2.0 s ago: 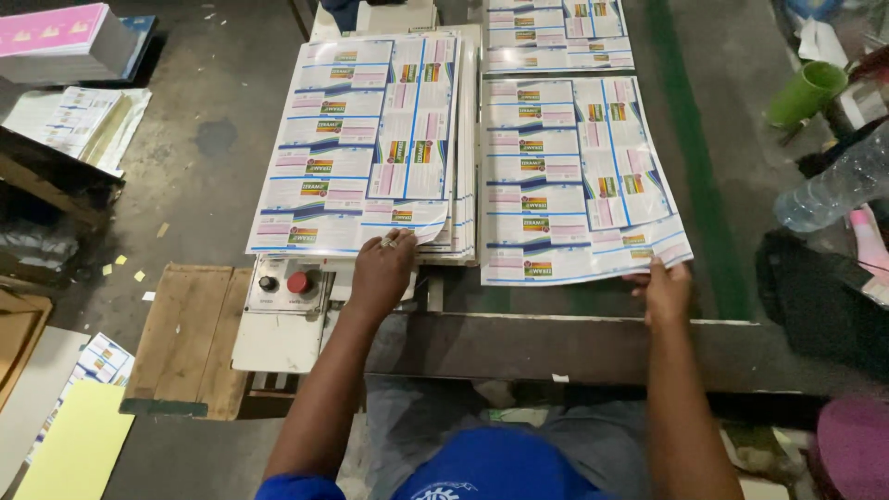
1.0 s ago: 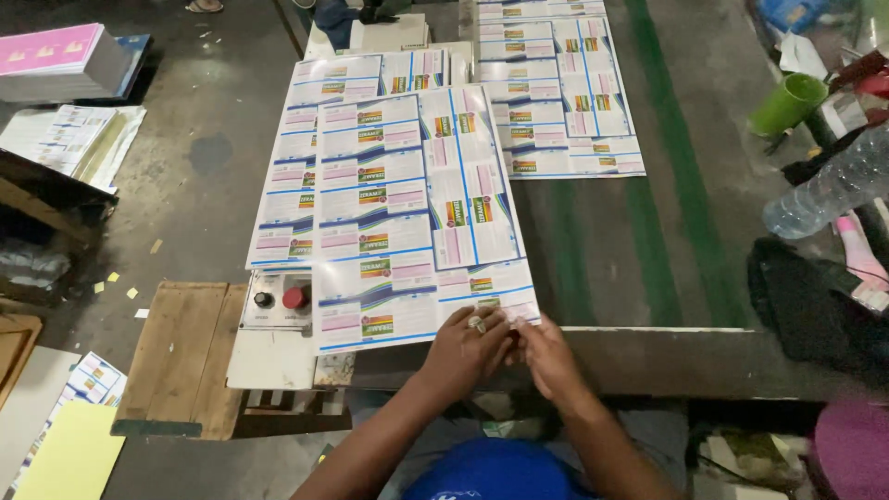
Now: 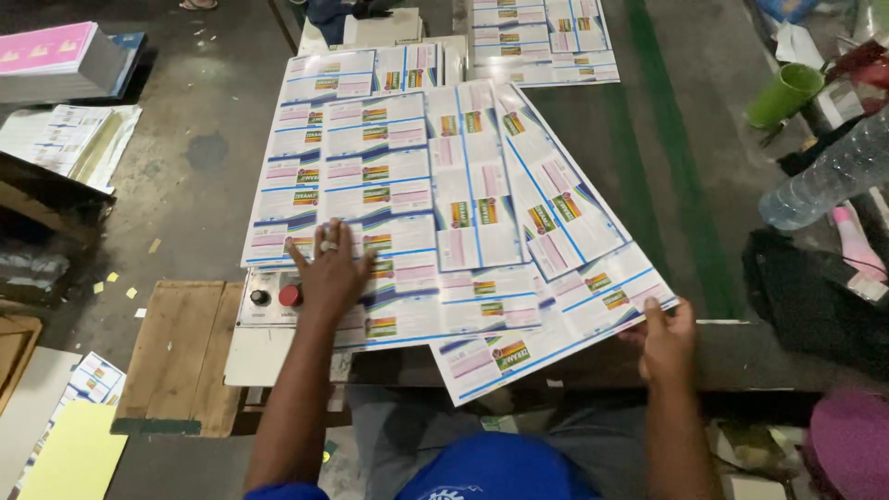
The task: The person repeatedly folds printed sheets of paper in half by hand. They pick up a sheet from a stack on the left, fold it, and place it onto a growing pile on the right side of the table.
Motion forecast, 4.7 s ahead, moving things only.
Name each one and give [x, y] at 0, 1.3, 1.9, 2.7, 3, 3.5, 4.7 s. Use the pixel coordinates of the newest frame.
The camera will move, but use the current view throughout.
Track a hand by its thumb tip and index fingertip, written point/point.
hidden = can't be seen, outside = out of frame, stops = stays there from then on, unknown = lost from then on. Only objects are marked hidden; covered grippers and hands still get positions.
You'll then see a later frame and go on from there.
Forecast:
printed label sheet: [545, 250] [558, 93] [541, 4] outside outside outside hidden
printed label sheet: [414, 215] [357, 101] [375, 79] [541, 107] [562, 97] [552, 37] outside
printed label sheet: [294, 153] [294, 153] [294, 153] [294, 153] [294, 153] [363, 120] [577, 121]
left hand: [373, 251]/[342, 224] [382, 291]/[375, 259] [370, 276]/[369, 246] [477, 241]/[467, 208] [420, 245]/[392, 205] [402, 243]/[394, 215] [428, 246]/[404, 211]
right hand: [649, 298]/[649, 292] [650, 171]/[659, 164] [602, 61]/[621, 63] [587, 211]/[589, 204] [602, 180]/[604, 172] [580, 94]/[580, 92] [633, 220]/[630, 214]

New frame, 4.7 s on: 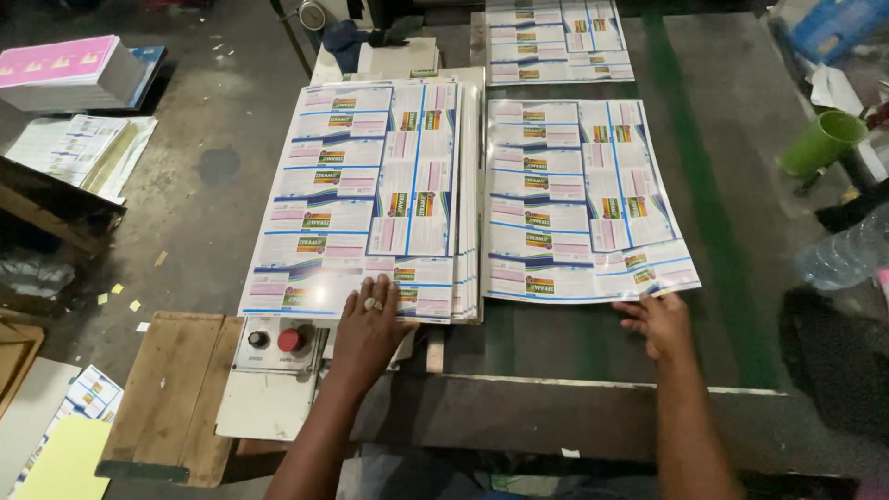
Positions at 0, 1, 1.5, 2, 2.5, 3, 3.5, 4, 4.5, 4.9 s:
printed label sheet: [581, 197] [573, 92] [573, 92] [573, 92] [573, 92] hidden hidden hidden hidden hidden
printed label sheet: [358, 194] [429, 235] [590, 254] [592, 197] [580, 154] [580, 154] [580, 154] [580, 154] [580, 154] hidden
printed label sheet: hidden [308, 239] [308, 239] [368, 200] [339, 241] [446, 336] [619, 297] [599, 223] [583, 176] [583, 176]
printed label sheet: hidden hidden hidden hidden hidden [307, 206] [307, 206] [367, 219] [409, 262] [500, 298]
left hand: [414, 322]/[390, 283] [495, 343]/[502, 321] [426, 327]/[394, 281] [393, 318]/[395, 302] [408, 324]/[415, 304] [489, 367]/[482, 335] [396, 341]/[394, 312] [387, 331]/[389, 319] [456, 368]/[461, 348] [533, 407]/[529, 367]
right hand: [644, 292]/[640, 284] [522, 336]/[508, 313] [672, 339]/[668, 334] [653, 276]/[649, 271] [600, 314]/[598, 298] [599, 363]/[595, 352] [717, 410]/[716, 398] [664, 291]/[659, 285] [587, 352]/[582, 332] [611, 395]/[606, 385]

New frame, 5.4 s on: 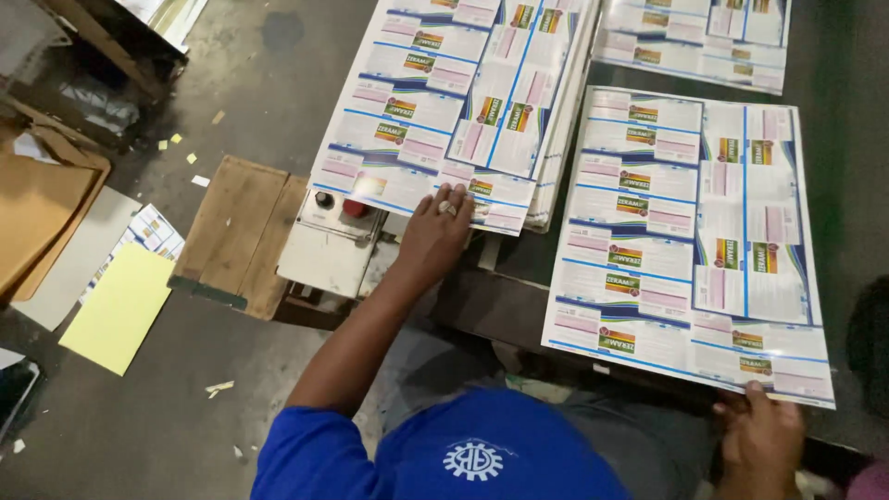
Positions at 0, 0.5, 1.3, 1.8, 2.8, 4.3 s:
printed label sheet: [683, 236] [675, 161] [766, 45] [766, 45] [766, 45] hidden
printed label sheet: [451, 90] [464, 91] [538, 188] [682, 244] [671, 126] [671, 126]
printed label sheet: hidden hidden [398, 67] [398, 67] [439, 102] [676, 209]
left hand: [467, 230]/[464, 196] [451, 223]/[456, 211] [585, 335]/[591, 294] [480, 246]/[464, 193] [431, 198]/[433, 187] [444, 222]/[450, 211]
right hand: [751, 384]/[758, 366] [713, 280]/[712, 271] [597, 314]/[588, 293] [744, 381]/[744, 371] [678, 296]/[688, 283] [723, 328]/[720, 318]

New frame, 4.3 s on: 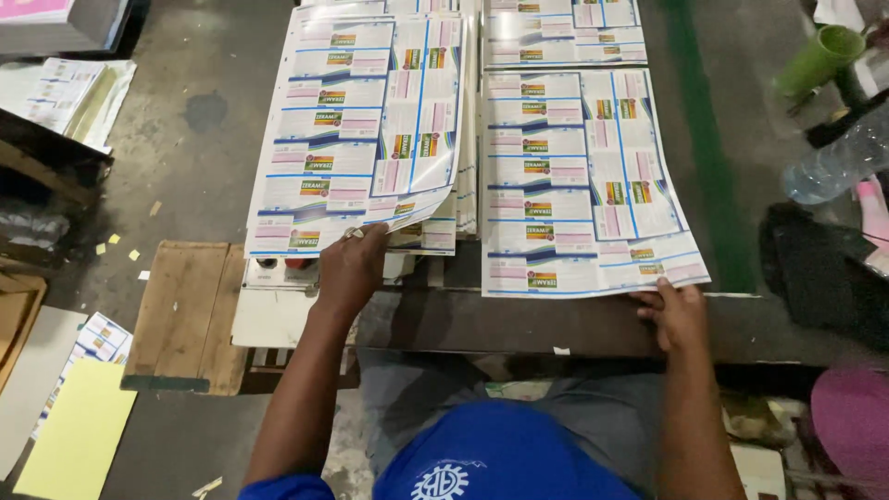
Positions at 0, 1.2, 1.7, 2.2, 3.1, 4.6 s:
printed label sheet: [583, 181] [574, 34] [574, 34] [574, 34] hidden hidden
printed label sheet: [361, 133] [583, 222] [596, 210] [593, 183] [563, 82] [563, 82]
printed label sheet: hidden [357, 131] [367, 127] [370, 140] [437, 190] [567, 53]
printed label sheet: hidden hidden hidden hidden [285, 139] [415, 179]
left hand: [382, 239]/[385, 228] [403, 263]/[394, 227] [404, 249]/[401, 237] [385, 255]/[390, 240] [512, 318]/[512, 286] [463, 299]/[470, 275]
right hand: [660, 278]/[657, 271] [682, 330]/[679, 322] [672, 329]/[670, 320] [653, 281]/[651, 274] [553, 288]/[545, 279] [571, 315]/[566, 297]

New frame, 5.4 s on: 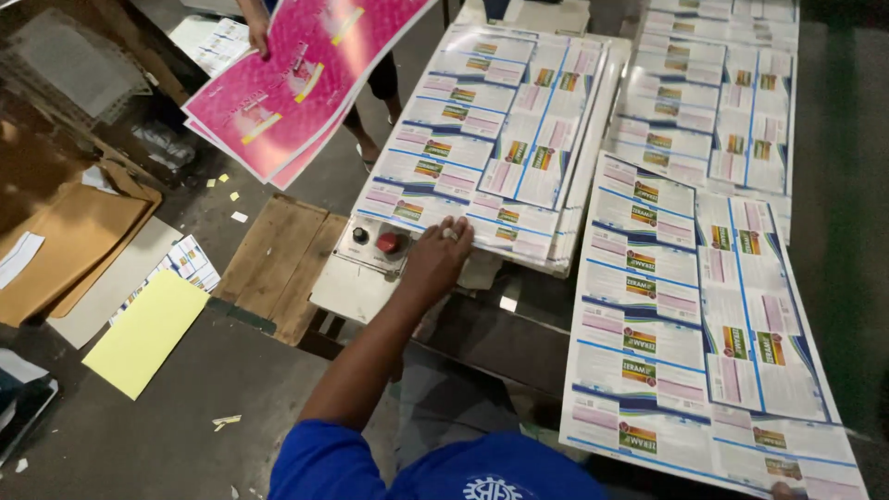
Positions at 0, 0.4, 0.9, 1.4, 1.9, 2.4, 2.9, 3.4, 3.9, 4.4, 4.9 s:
printed label sheet: [694, 326] [715, 305] [720, 228] [720, 228] [720, 228] [720, 228] [720, 228] hidden hidden hidden hidden
printed label sheet: [489, 136] [497, 140] [495, 172] [545, 248] [707, 358] [706, 337] [786, 116] stops
printed label sheet: hidden hidden hidden [459, 72] [459, 72] [494, 164] [497, 182] [568, 283] [711, 335] [712, 323] [730, 267]
printed label sheet: hidden hidden hidden hidden hidden hidden hidden [448, 113] [448, 113] [502, 171] [511, 190]
left hand: [470, 251]/[467, 225] [473, 249]/[474, 240] [472, 284]/[478, 268] [577, 391]/[583, 350] [488, 264]/[478, 219] [472, 263]/[473, 257] [491, 301]/[496, 286] [552, 347]/[555, 320] [474, 241]/[474, 210] [481, 268]/[485, 257] [487, 292]/[498, 271]
right hand: [793, 470]/[801, 447] [753, 473]/[756, 464] [745, 384]/[753, 371] [614, 370]/[604, 359] outside/[765, 494] [724, 481]/[719, 473] [721, 411]/[737, 399] [655, 396]/[644, 388] [767, 498]/[762, 486] [736, 484]/[731, 478] [757, 404]/[755, 389]

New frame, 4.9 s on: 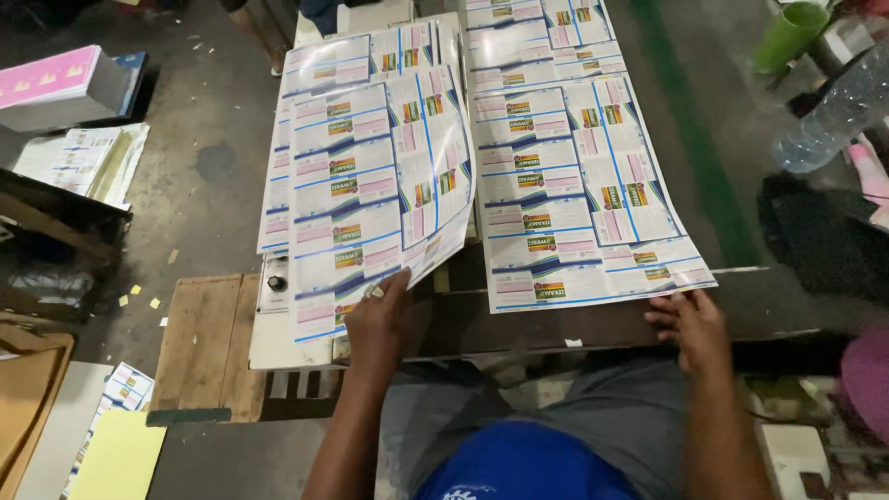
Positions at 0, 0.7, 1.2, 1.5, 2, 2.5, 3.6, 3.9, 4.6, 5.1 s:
printed label sheet: [581, 192] [563, 76] [563, 76] [563, 76] [563, 76] hidden hidden hidden hidden hidden
printed label sheet: [382, 194] [520, 252] [613, 262] [610, 258] [577, 198] [517, 66] [517, 66] [517, 66] hidden hidden
printed label sheet: hidden [350, 140] [357, 142] [373, 163] [370, 183] [468, 233] [594, 256] [584, 211] [572, 137] [572, 137]
printed label sheet: hidden hidden hidden hidden hidden [316, 141] [353, 169] [372, 179] [472, 225] [581, 258]
left hand: [406, 294]/[407, 272] [436, 264]/[425, 235] [367, 238]/[367, 230] [389, 259]/[388, 249] [406, 286]/[405, 271] [544, 362]/[540, 327] [388, 274]/[389, 256] [407, 280]/[406, 263] [540, 340]/[530, 307] [400, 264]/[375, 228]
right hand: [676, 294]/[673, 282] [627, 343]/[624, 337] [717, 381]/[718, 376] [705, 384]/[702, 380] [669, 297]/[664, 292] [566, 335]/[559, 321] [695, 369]/[694, 361] [665, 316]/[662, 313] [576, 324]/[570, 317] [690, 359]/[686, 354]

